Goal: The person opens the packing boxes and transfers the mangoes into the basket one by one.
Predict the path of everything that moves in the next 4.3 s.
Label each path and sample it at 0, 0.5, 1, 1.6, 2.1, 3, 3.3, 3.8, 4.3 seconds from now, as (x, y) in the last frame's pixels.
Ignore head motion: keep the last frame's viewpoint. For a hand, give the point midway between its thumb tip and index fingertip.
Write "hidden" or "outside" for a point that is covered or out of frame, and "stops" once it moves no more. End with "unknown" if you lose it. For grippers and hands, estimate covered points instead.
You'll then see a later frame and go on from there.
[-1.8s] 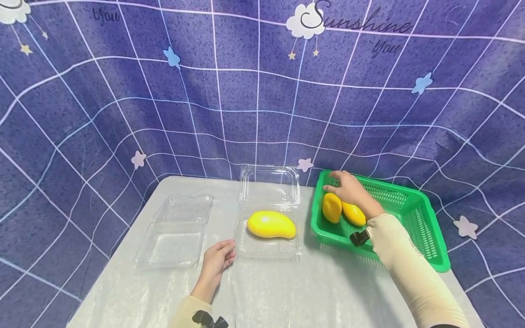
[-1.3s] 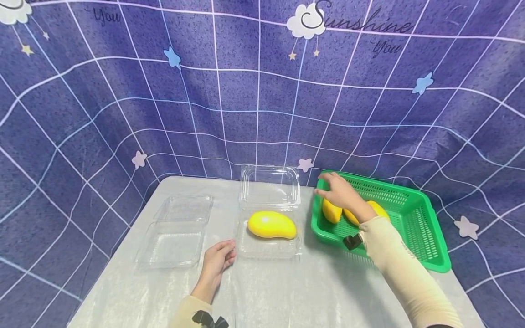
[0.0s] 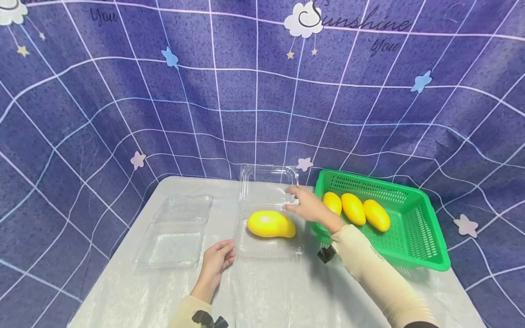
right hand: (279, 198) (270, 204) (265, 211) (263, 222) (259, 225) (256, 230) (257, 228) (260, 223) (264, 213)

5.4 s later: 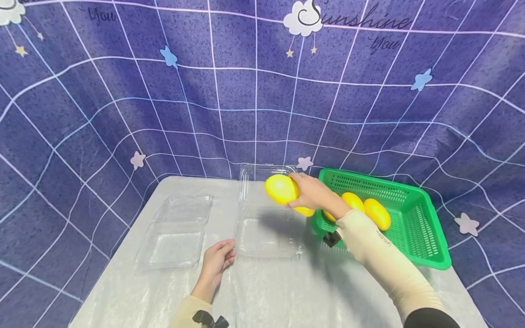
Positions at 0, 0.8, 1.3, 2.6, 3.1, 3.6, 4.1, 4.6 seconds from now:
large yellow mango: (290, 194) (316, 191) (330, 192) (346, 221) (347, 228) (351, 230) stops
right hand: (281, 191) (307, 186) (322, 186) (336, 215) (338, 224) (343, 226) (341, 227) (338, 223)

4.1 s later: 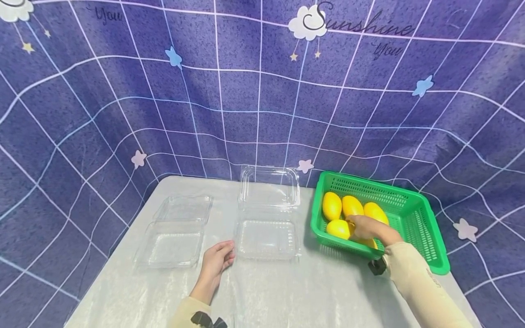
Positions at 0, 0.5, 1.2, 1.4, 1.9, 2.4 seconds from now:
right hand: (341, 230) (338, 226) (331, 214) (325, 213) (311, 214) (293, 223)

